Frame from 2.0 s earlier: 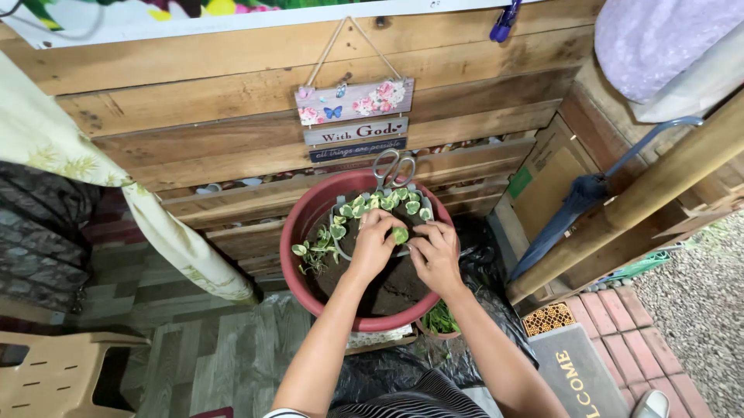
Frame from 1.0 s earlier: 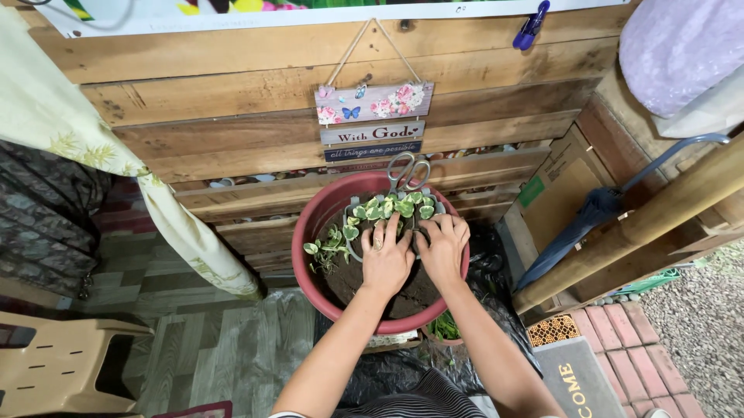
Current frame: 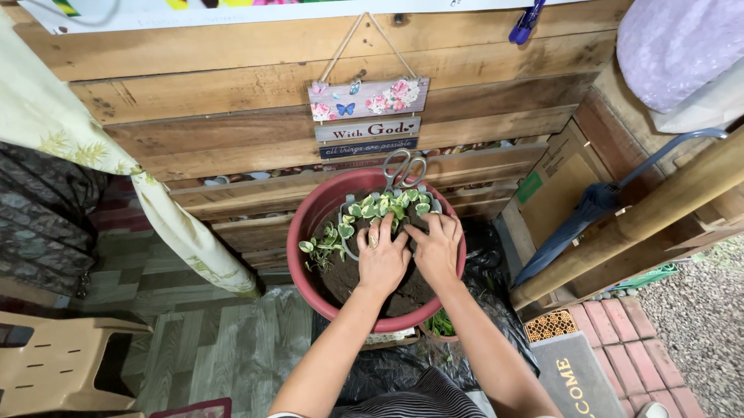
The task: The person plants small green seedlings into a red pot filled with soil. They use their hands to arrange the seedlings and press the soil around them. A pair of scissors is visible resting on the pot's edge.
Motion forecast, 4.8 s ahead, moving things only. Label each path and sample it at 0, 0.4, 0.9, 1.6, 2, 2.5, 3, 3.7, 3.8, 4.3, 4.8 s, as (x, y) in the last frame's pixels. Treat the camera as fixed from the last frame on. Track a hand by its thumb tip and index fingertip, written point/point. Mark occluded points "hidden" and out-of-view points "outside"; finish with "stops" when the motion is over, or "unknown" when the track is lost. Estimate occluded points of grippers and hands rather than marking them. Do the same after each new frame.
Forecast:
right hand: (421, 239)/(408, 227) (425, 239)/(413, 229) (424, 240)/(411, 230) (427, 242)/(411, 229) (430, 243)/(415, 229) (422, 239)/(410, 227) (433, 239)/(424, 221) (428, 238)/(419, 223) (431, 239)/(420, 225) (418, 242)/(414, 228) (416, 238)/(414, 221)

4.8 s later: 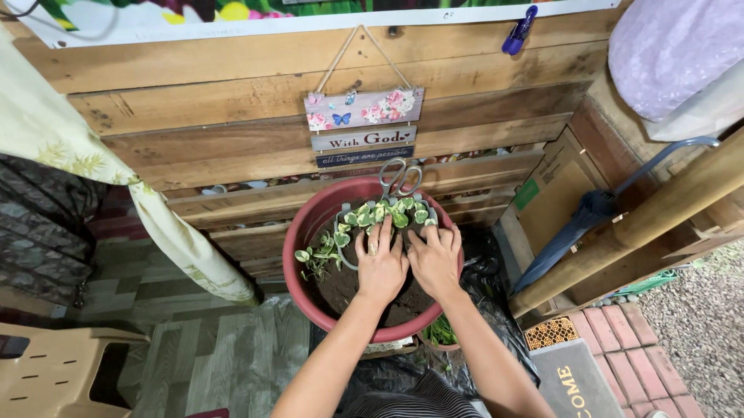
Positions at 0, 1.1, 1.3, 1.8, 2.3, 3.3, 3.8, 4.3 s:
variegated seedling cutting: (302, 255) hidden hidden hidden (311, 242) hidden hidden hidden
bunch of loose leafy cuttings: (322, 253) (322, 253) (322, 253) (322, 253) (322, 253) (315, 264) (306, 252) (318, 251)
left hand: (405, 255)/(398, 235) (315, 254)/(314, 244) (307, 259)/(303, 259) (305, 259)/(303, 244) (306, 248)/(302, 243) (300, 263)/(301, 261) (301, 223)/(298, 220) (308, 258)/(308, 251)
right hand: (411, 248)/(410, 231) (405, 261)/(404, 248) (406, 260)/(402, 248) (395, 269)/(390, 260) stops

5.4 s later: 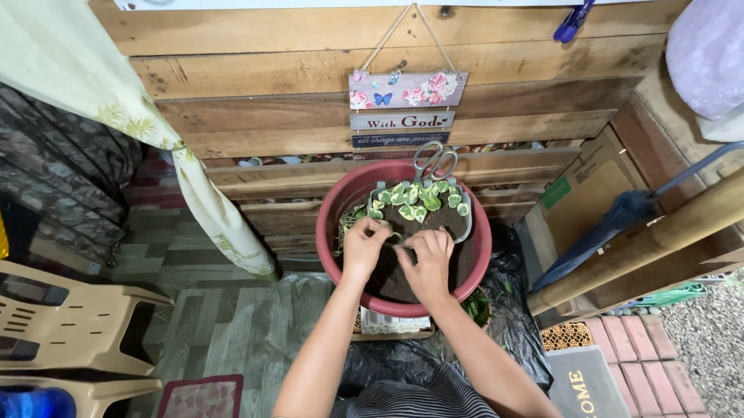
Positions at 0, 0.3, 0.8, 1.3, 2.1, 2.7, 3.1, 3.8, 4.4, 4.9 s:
variegated seedling cutting: (392, 237) (408, 240) (378, 229) (386, 209) (377, 210) stops
left hand: (386, 230)/(382, 234) (391, 239)/(384, 226) (380, 232)/(374, 231) (386, 220)/(381, 217) (391, 228)/(390, 226) (390, 228)/(389, 221) (391, 227)/(390, 222) (380, 224)/(385, 217) (377, 241)/(380, 222) (417, 256)/(412, 241)
right hand: (397, 249)/(407, 244) (409, 248)/(412, 247) (412, 250)/(410, 242) (400, 241)/(400, 226) (402, 247)/(400, 232) (398, 244)/(400, 230) (402, 252)/(414, 231) (400, 246)/(403, 225) (399, 255)/(402, 237) (436, 245)/(441, 229)

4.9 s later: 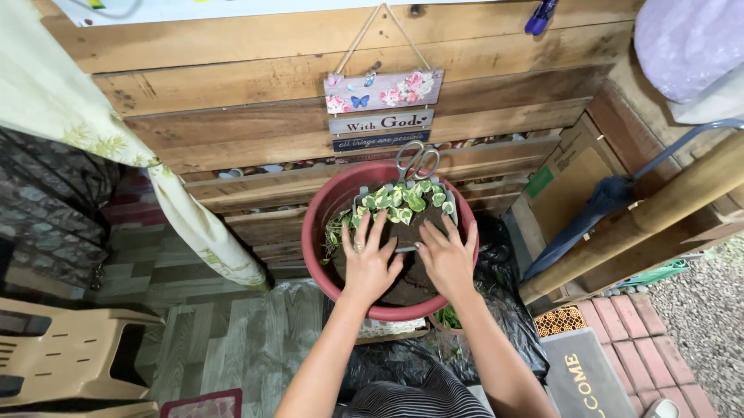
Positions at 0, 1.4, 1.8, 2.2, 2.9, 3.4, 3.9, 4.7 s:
left hand: (400, 257)/(394, 243) (346, 250)/(346, 240) (381, 259)/(365, 235) (436, 252)/(414, 231) (389, 242)/(362, 220) (353, 225)/(333, 219) (339, 213)/(338, 201) (330, 211)/(334, 205)
right hand: (419, 245)/(422, 228) (409, 238)/(408, 239) (484, 227)/(481, 224) (490, 224)/(488, 215) (441, 237)/(439, 215) (428, 232)/(455, 194) (416, 242)/(453, 197) (420, 246)/(451, 202)

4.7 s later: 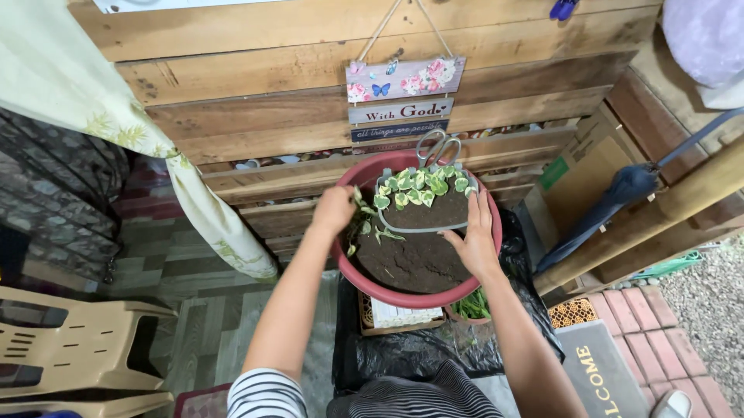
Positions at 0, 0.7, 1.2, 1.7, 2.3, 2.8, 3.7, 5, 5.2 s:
yellow-green seedling cutting: (352, 247) hidden hidden (352, 247) (362, 215) (352, 202) (354, 207) (447, 194) (443, 192)
left hand: (350, 202)/(354, 196) (345, 196)/(344, 188) (355, 222)/(357, 224) (355, 223)/(353, 222) (353, 224)/(352, 220) (346, 213)/(343, 213) (351, 222)/(351, 221) (451, 205)/(444, 202) (449, 203)/(442, 195)
right hand: (443, 235)/(475, 191) (443, 236)/(472, 192) (443, 237)/(471, 192) (442, 236)/(469, 192) (442, 238)/(471, 194) (442, 240)/(469, 196) (362, 243)/(364, 213) (483, 228)/(475, 212) (464, 227)/(468, 214)

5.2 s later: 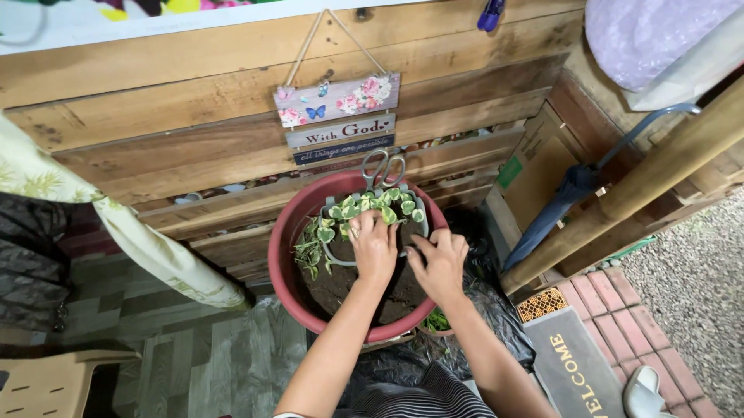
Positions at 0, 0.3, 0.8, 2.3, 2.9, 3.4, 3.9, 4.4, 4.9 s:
yellow-green seedling cutting: (388, 216) (388, 217) (392, 218) (385, 213) (386, 212) (384, 211) (384, 210) (372, 224) (372, 224)
left hand: (395, 227)/(387, 220) (396, 228)/(386, 224) (397, 228)/(389, 226) (402, 246)/(397, 236) (401, 240)/(401, 227) (402, 246)/(404, 235) (398, 247)/(401, 235) (315, 239)/(316, 235) (311, 258)/(311, 260)
right hand: (411, 251)/(414, 237) (400, 251)/(407, 228) (403, 252)/(407, 237) (430, 252)/(415, 235) (432, 249)/(416, 226) (432, 251)/(415, 233) (433, 252)/(415, 237) (419, 245)/(417, 236) (417, 245)/(415, 237)

